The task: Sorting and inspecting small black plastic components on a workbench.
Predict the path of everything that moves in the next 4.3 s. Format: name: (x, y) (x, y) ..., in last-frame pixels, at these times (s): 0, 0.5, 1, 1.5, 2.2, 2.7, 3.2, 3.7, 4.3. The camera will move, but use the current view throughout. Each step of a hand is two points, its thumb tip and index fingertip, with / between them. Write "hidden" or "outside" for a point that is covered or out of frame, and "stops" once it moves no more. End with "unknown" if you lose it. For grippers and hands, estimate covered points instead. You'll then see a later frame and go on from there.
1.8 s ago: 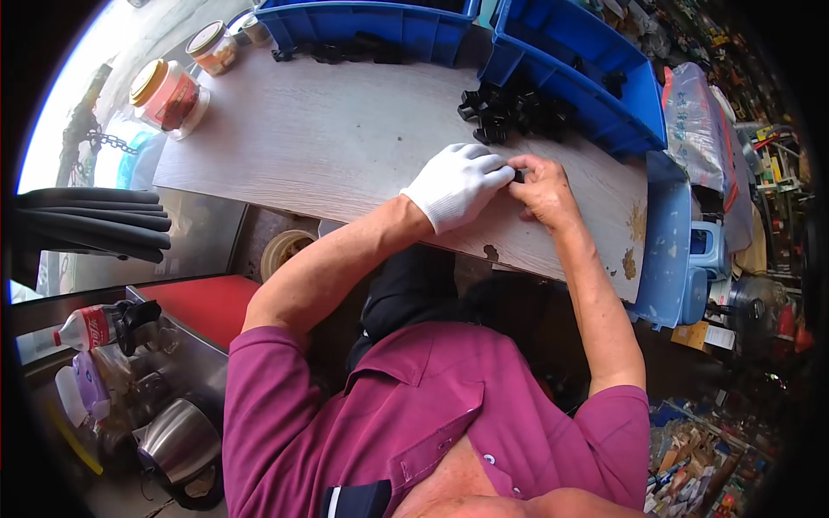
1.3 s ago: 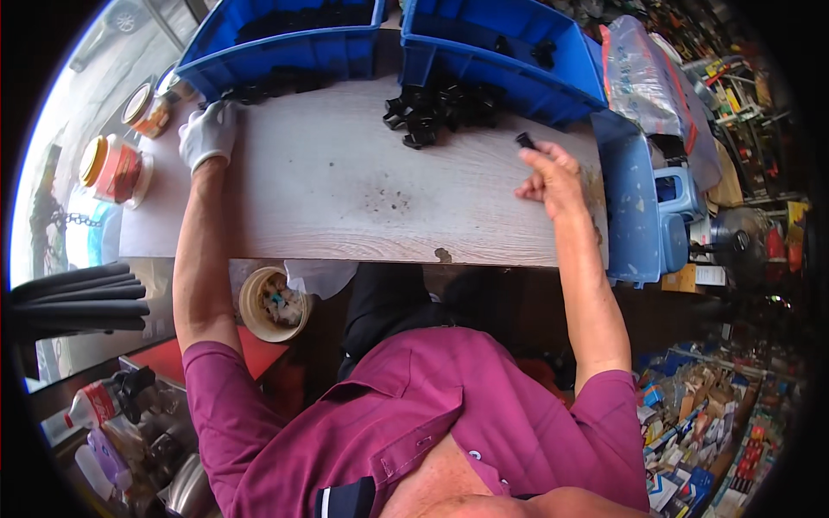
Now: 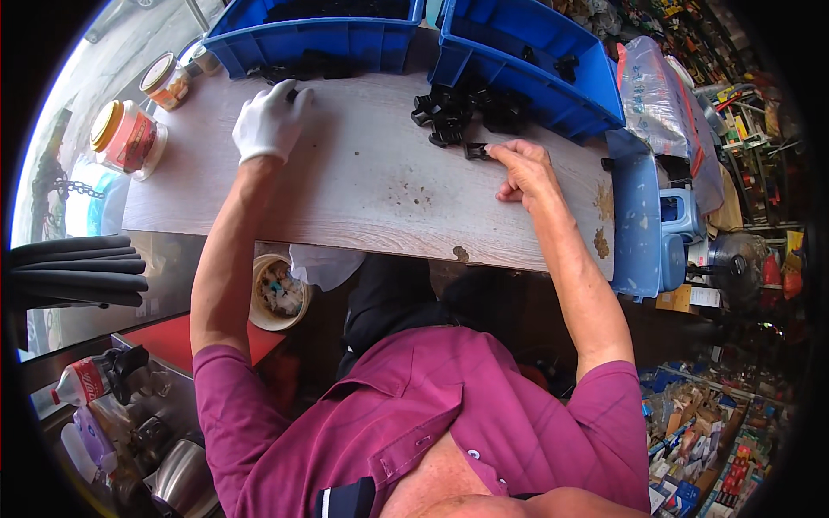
black plastic housing: (475, 152) (465, 156) (470, 169) (470, 171) (478, 170) (478, 171) (468, 167) (477, 160) hidden
small black plastic insert: (291, 95) (345, 122) (462, 171) (463, 171) hidden hidden hidden hidden hidden
small black plastic insert: hidden hidden hidden hidden hidden hidden hidden (278, 87) (341, 143)
left hand: (303, 93)/(291, 83) (340, 127)/(342, 108) (452, 167)/(465, 156) (454, 170)/(469, 158) (453, 182)/(471, 167) (450, 186)/(466, 168) (256, 83)/(259, 66) (255, 90)/(263, 79) (324, 145)/(328, 140)
right hand: (488, 145)/(492, 153) (471, 172)/(478, 158) (470, 183)/(468, 166) (472, 181)/(468, 165) (473, 180)/(466, 164) (473, 182)/(469, 166) (469, 178)/(475, 168) (474, 172)/(485, 164) (583, 156)/(587, 156)

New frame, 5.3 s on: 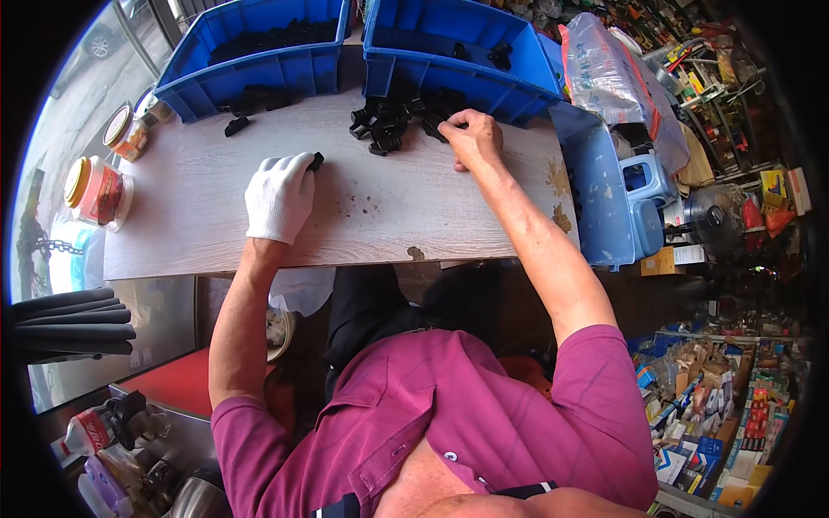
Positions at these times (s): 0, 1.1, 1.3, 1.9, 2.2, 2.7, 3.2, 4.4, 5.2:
small black plastic insert: (316, 161) (428, 172) hidden hidden hidden hidden hidden hidden hidden
black plastic housing: (438, 129) (433, 171) (437, 172) (461, 154) (547, 138) hidden hidden hidden hidden
small black plastic insert: (236, 127) (236, 127) (236, 127) (244, 124) (248, 123) (263, 141) (289, 150) hidden hidden
black plastic housing: hidden hidden hidden hidden hidden (459, 134) (451, 148) (437, 186) (431, 176)
left hand: (306, 170)/(311, 158) (413, 178)/(424, 167) (413, 181)/(425, 169) (243, 122)/(236, 117) (248, 120)/(237, 133) (248, 143)/(270, 117) (279, 160)/(281, 148) (415, 197)/(432, 182) (227, 114)/(226, 99)
right hand: (444, 126)/(449, 126) (428, 185)/(425, 165) (430, 184)/(426, 172) (462, 163)/(471, 157) (516, 140)/(522, 141) (443, 141)/(453, 130) (455, 150)/(460, 155) (441, 196)/(435, 184) (432, 189)/(440, 181)

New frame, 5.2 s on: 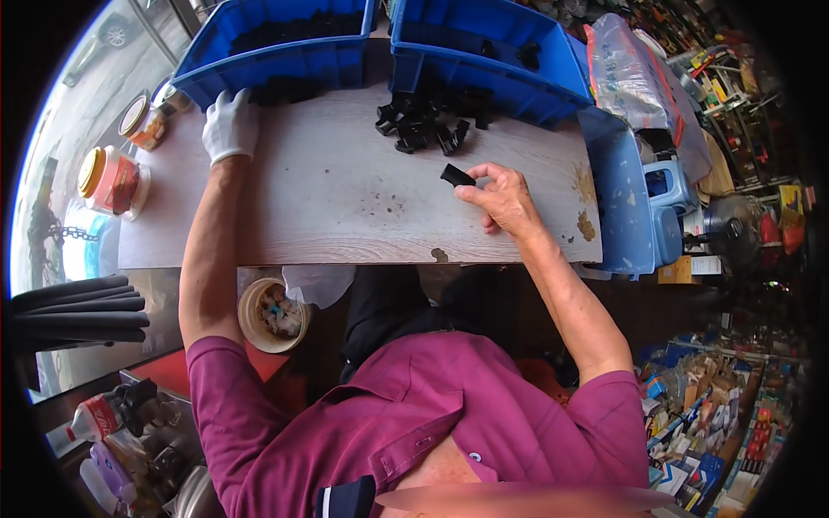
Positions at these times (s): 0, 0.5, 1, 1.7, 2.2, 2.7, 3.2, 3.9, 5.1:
black plastic housing: (457, 176) (520, 153) hidden hidden hidden hidden hidden hidden hidden
small black plastic insert: hidden hidden (273, 140) (323, 154) (336, 164) (346, 168) (440, 184) hidden hidden
black plastic housing: (460, 132) (460, 132) (460, 132) (460, 148) (465, 149) (466, 157) (450, 181) (465, 180) (582, 160)
left hand: (249, 105)/(248, 91) (261, 117)/(261, 104) (263, 127)/(260, 121) (327, 165)/(327, 161) (325, 173)/(338, 151) (328, 166)/(349, 152) (420, 183)/(437, 169) (439, 200)/(458, 175) (267, 116)/(261, 112)
right hand: (458, 190)/(466, 182) (520, 161)/(526, 161) (509, 136)/(514, 145) (463, 153)/(473, 153) (463, 161)/(473, 157) (464, 171)/(473, 159) (449, 196)/(451, 178) (455, 193)/(450, 176) (516, 138)/(526, 129)

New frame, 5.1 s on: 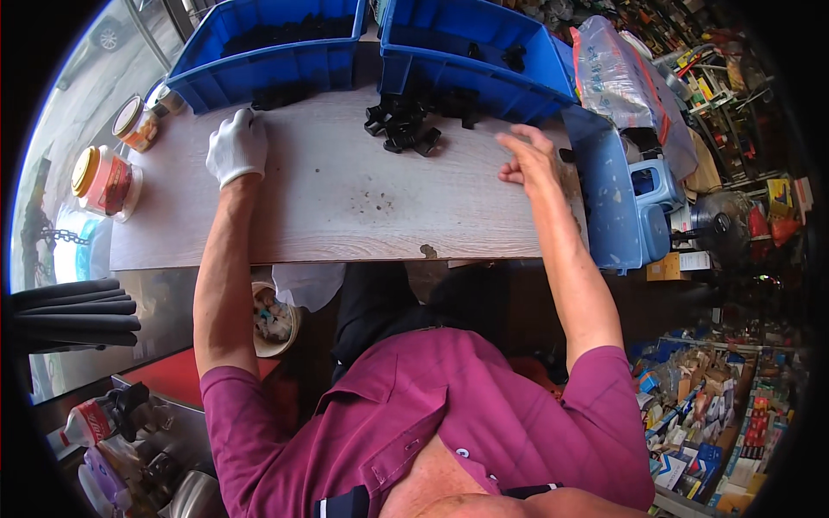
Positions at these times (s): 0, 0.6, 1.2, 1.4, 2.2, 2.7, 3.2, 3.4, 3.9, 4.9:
small black plastic insert: hidden (269, 132) (449, 182) (451, 178) hidden hidden hidden hidden hidden hidden
black plastic housing: (469, 120) (483, 129) (458, 180) (459, 178) (450, 185) (474, 169) (566, 144) stops
small black plastic insert: hidden hidden hidden hidden hidden (279, 108) (300, 121) (304, 122) (311, 133) (412, 164)
black plastic housing: hidden hidden hidden hidden (428, 141) (428, 141) (428, 141) (428, 141) (421, 148) (421, 161)
left hand: (257, 118)/(252, 115) (267, 137)/(267, 126) (431, 181)/(446, 168) (441, 180)/(456, 169) (306, 123)/(312, 103) (266, 121)/(269, 103) (283, 132)/(292, 114) (293, 133)/(299, 114) (299, 140)/(303, 125) (396, 164)/(411, 152)
right hand: (502, 137)/(511, 129) (480, 128)/(492, 124) (453, 188)/(455, 177) (452, 187)/(455, 178) (453, 194)/(457, 185) (468, 178)/(476, 173) (511, 151)/(520, 137) (455, 153)/(460, 128) (431, 159)/(435, 138) (420, 171)/(419, 158)

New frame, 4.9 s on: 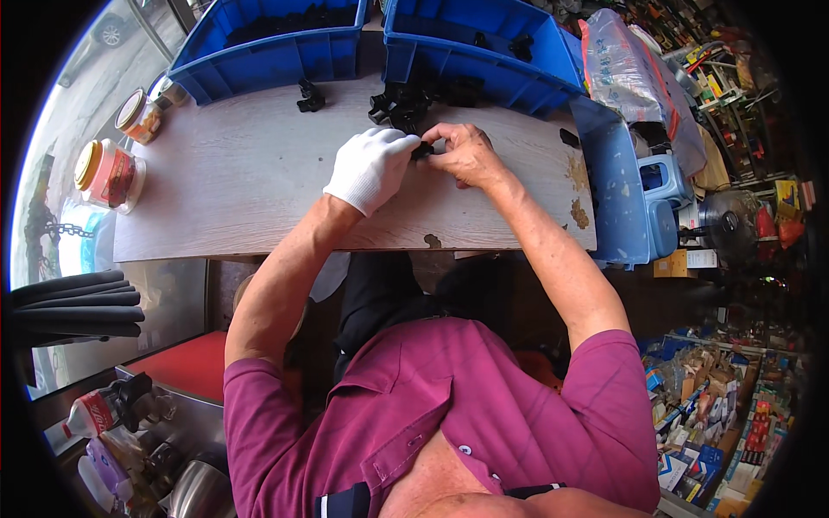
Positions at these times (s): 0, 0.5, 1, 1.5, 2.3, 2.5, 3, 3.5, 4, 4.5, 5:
small black plastic insert: hidden hidden (310, 104) (310, 104) (323, 114) (332, 122) (373, 147) (404, 150) hidden hidden hidden
black plastic housing: hidden hidden hidden (449, 147) (436, 153) (428, 159) (414, 162) (417, 156) (428, 157) (423, 160) (495, 134)
left hand: (401, 152)/(416, 140) (410, 159)/(426, 146) (400, 147)/(398, 125) (411, 158)/(411, 154) (318, 119)/(314, 113) (325, 129)/(321, 121) (365, 157)/(363, 141) (389, 155)/(398, 137) (405, 158)/(428, 146) (394, 154)/(409, 135) (308, 99)/(315, 87)
right hand: (425, 159)/(425, 147) (432, 161)/(426, 148) (433, 167)/(438, 156) (576, 141)/(578, 148) (443, 155)/(451, 159) (431, 161)/(441, 167) (424, 168)/(422, 156) (421, 168)/(425, 154) (431, 167)/(428, 153) (429, 171)/(430, 158) (493, 143)/(501, 140)

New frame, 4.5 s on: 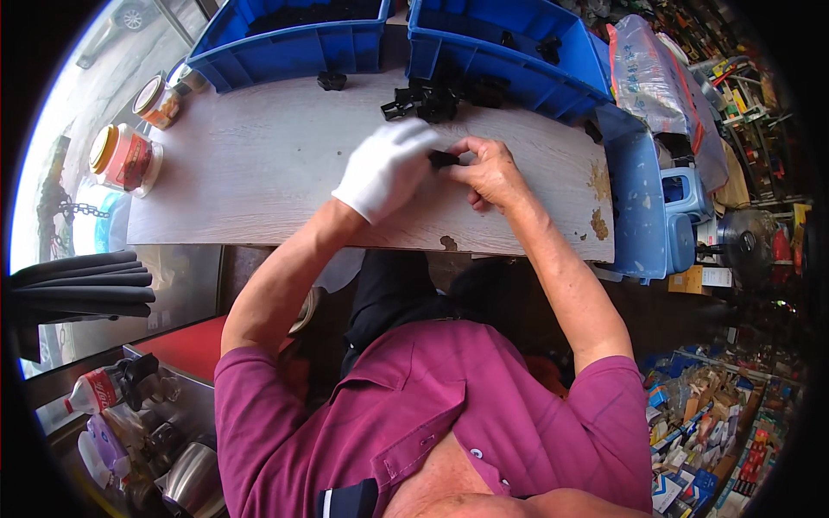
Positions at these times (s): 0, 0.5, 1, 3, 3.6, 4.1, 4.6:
black plastic housing: (444, 159) (519, 136) hidden hidden hidden hidden hidden
small black plastic insert: (332, 82) (343, 85) (372, 148) (430, 158) hidden hidden hidden
black plastic housing: hidden hidden hidden (440, 154) (447, 156) (448, 151) (595, 133)
small black plastic insert: hidden hidden (329, 93) (329, 93) (329, 93) (343, 102) (356, 110)
left hand: (415, 152)/(430, 133) (329, 91)/(337, 79) (350, 155)/(363, 134) (415, 161)/(431, 145) (424, 174)/(440, 155) (345, 88)/(340, 80) (354, 112)/(360, 101)
right hand: (450, 171)/(451, 157) (516, 145)/(525, 143) (541, 136)/(548, 130) (441, 167)/(442, 153) (444, 170)/(440, 154) (450, 166)/(458, 154) (567, 142)/(572, 140)

